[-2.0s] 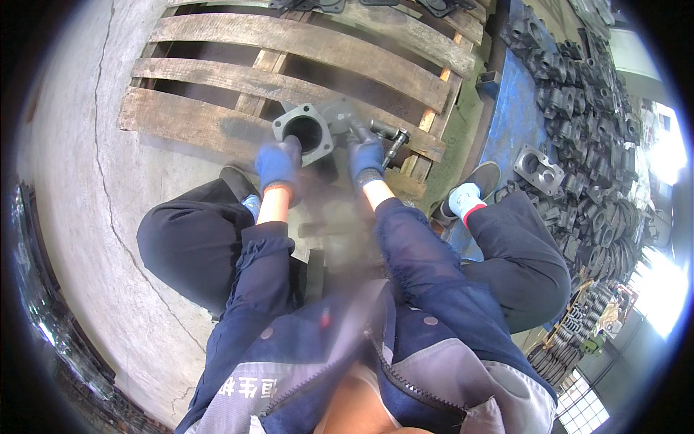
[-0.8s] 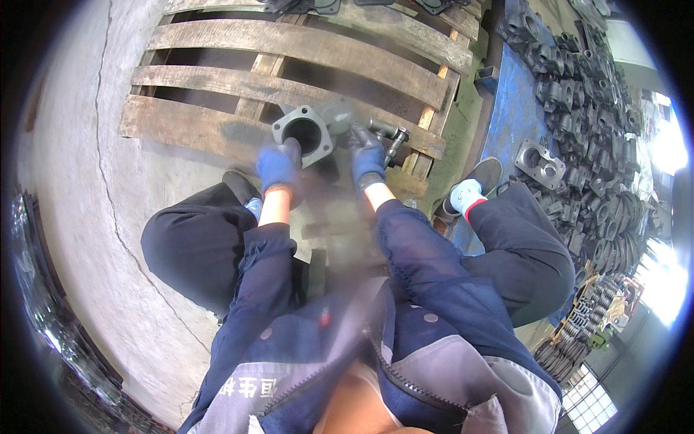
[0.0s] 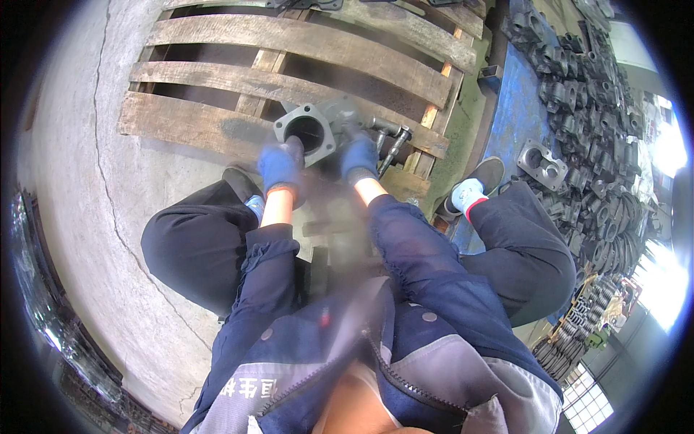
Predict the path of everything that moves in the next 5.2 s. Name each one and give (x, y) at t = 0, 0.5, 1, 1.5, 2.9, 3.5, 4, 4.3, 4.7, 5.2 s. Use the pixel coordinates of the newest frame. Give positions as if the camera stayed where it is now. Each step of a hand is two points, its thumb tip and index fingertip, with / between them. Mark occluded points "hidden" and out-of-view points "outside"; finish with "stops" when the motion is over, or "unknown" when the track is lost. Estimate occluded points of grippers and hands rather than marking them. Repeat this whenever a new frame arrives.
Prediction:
small putty scraper: (347, 133) (342, 137) (341, 134) (345, 128) hidden (342, 125) (345, 127) (344, 137) (413, 196) (413, 226)
left hand: (292, 140)/(286, 141) (291, 138)/(289, 141) (293, 144)/(289, 146) (292, 139)/(293, 150) (289, 137)/(287, 145) (292, 140)/(294, 150) (302, 150)/(290, 146) (293, 137)/(286, 143) stops
right hand: (345, 133)/(345, 128) (342, 138)/(339, 128) (340, 134)/(335, 126) (343, 128)/(342, 131) (348, 138)/(349, 131) (349, 138)/(354, 133) (354, 142)/(348, 130) (339, 137)/(335, 127) (423, 180)/(421, 173) (422, 220)/(424, 216)

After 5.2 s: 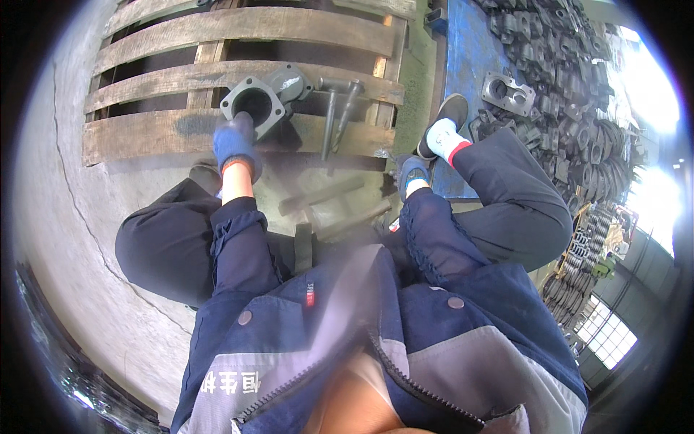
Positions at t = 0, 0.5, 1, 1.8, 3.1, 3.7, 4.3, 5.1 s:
small putty scraper: (389, 181) (385, 159) (324, 109) (294, 91) (326, 71) (307, 82) (356, 65) (372, 106)
right hand: (397, 174)/(399, 169) (392, 171)/(392, 167) (324, 113)/(317, 108) (304, 96)/(303, 93) (321, 75)/(325, 70) (320, 85)/(318, 82) (362, 73)/(363, 65) (374, 116)/(377, 116)

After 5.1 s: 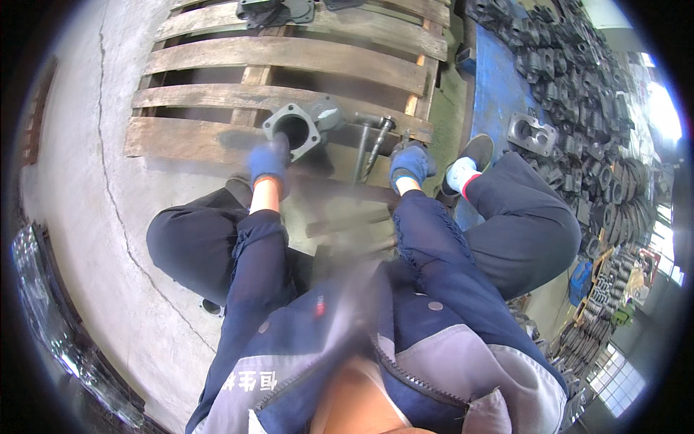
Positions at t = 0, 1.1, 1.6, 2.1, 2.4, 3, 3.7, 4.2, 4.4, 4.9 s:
gray cast-iron flanged housing: (303, 126) (321, 133) (392, 41) (404, 74) (410, 81) (382, 74) (386, 70) (397, 64) (402, 67) (382, 64)
left hand: (281, 139)/(282, 148) (278, 157)/(278, 142) (325, 60)/(341, 46) (347, 88)/(357, 70) (341, 97)/(332, 82) (310, 89)/(314, 65) (336, 97)/(341, 77) (337, 89)/(344, 80) (333, 80)/(341, 80) (280, 66)/(315, 62)
right hand: (403, 152)/(407, 153) (363, 135)/(347, 133) (453, 33)/(439, 35) (466, 62)/(453, 59) (461, 62)/(449, 64) (460, 55)/(417, 58) (439, 60)/(435, 53) (453, 49)/(442, 43) (439, 75)/(432, 57) (449, 56)/(432, 65)

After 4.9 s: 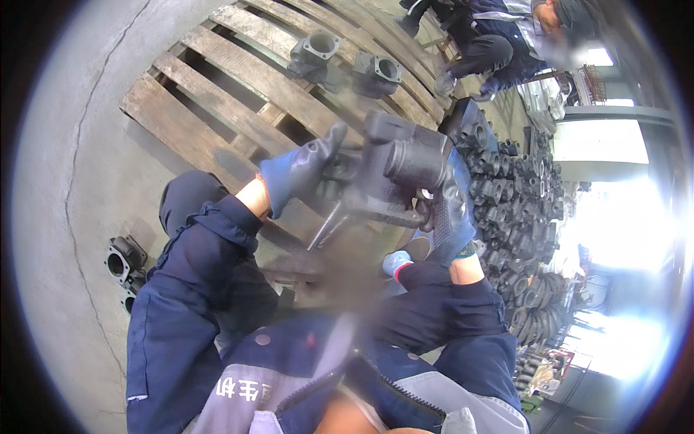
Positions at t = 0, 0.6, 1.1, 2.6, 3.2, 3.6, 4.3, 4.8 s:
gray cast-iron flanged housing: (395, 170) (382, 157) (394, 156) (339, 182) (360, 196) (317, 207) (287, 202) (284, 202)
left hand: (335, 139)/(346, 143) (316, 170)/(318, 120) (324, 129)/(323, 115) (306, 164)/(323, 165) (314, 130)/(333, 157) (299, 154)/(291, 175) (262, 206)/(260, 180) (292, 216)/(305, 197)
right hand: (439, 182)/(421, 181) (465, 171)/(420, 183) (451, 186)/(426, 179) (363, 237)/(384, 195) (413, 181)/(395, 197) (353, 205)/(350, 215) (312, 212)/(305, 217) (338, 211)/(342, 219)

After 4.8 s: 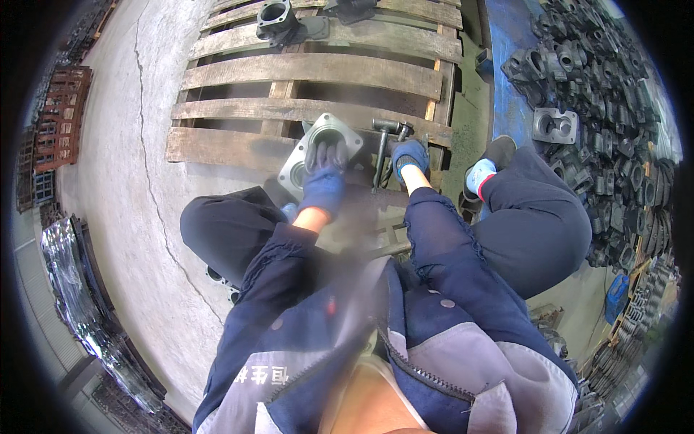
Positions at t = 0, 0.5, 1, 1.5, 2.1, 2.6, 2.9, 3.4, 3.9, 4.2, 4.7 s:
gray cast-iron flanged housing: (320, 157) (319, 137) (324, 138) (333, 132) (337, 128) (327, 138) (322, 137) (288, 141) stops
steel hammer: (383, 144) (383, 139) (370, 117) (329, 131) (339, 132) (387, 100) (379, 104) (415, 76) (428, 59) (363, 53) (293, 89)
steel punch with round head: (403, 135) (403, 135) (403, 135) (403, 135) (403, 135) (403, 135) (403, 135) (403, 135) (402, 136) (301, 106) (249, 142)
left hand: (337, 167)/(341, 143) (310, 154)/(308, 140) (308, 158)/(312, 151) (318, 143)/(316, 127) (322, 138)/(319, 125) (330, 140)/(335, 135) (318, 143)/(326, 134) (314, 113)/(310, 100) (411, 148)/(402, 138) (317, 110)/(315, 98) (257, 132)/(254, 126)
right hand: (394, 142)/(407, 148) (371, 149)/(384, 152) (373, 125)/(367, 135) (349, 141)/(344, 149) (360, 127)/(353, 141) (403, 101)/(387, 123) (395, 108)/(381, 128) (415, 87)/(408, 100) (422, 77)/(420, 86) (372, 72)/(376, 79) (323, 103)/(325, 110)

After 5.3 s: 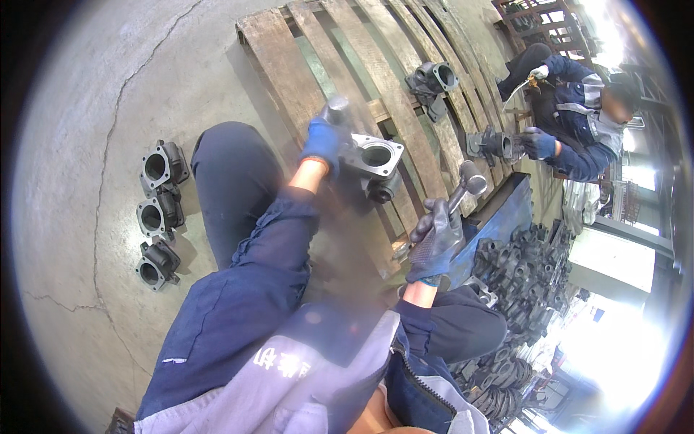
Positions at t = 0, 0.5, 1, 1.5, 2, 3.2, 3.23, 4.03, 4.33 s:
steel hammer: (461, 194) (439, 183) (431, 182) (559, 119) (432, 147) (430, 152) (434, 153) (613, 161) (392, 158)
steel punch with round head: (336, 117) (353, 127) (352, 125) (359, 131) (337, 116) (339, 117) (341, 117) (366, 136) (360, 140)
left hand: (349, 123)/(343, 105) (361, 130)/(360, 113) (359, 134)/(360, 114) (362, 134)/(369, 122) (356, 122)/(355, 108) (348, 121)/(353, 114) (351, 123)/(354, 113) (369, 142)/(372, 129) (362, 143)/(367, 129)
right hand: (441, 204)/(430, 204) (426, 196)/(417, 199) (418, 195)/(409, 199) (489, 160)/(452, 146) (422, 175)/(406, 180) (413, 185)/(403, 187) (416, 186)/(406, 187) (517, 191)/(489, 162) (385, 180)/(373, 189)

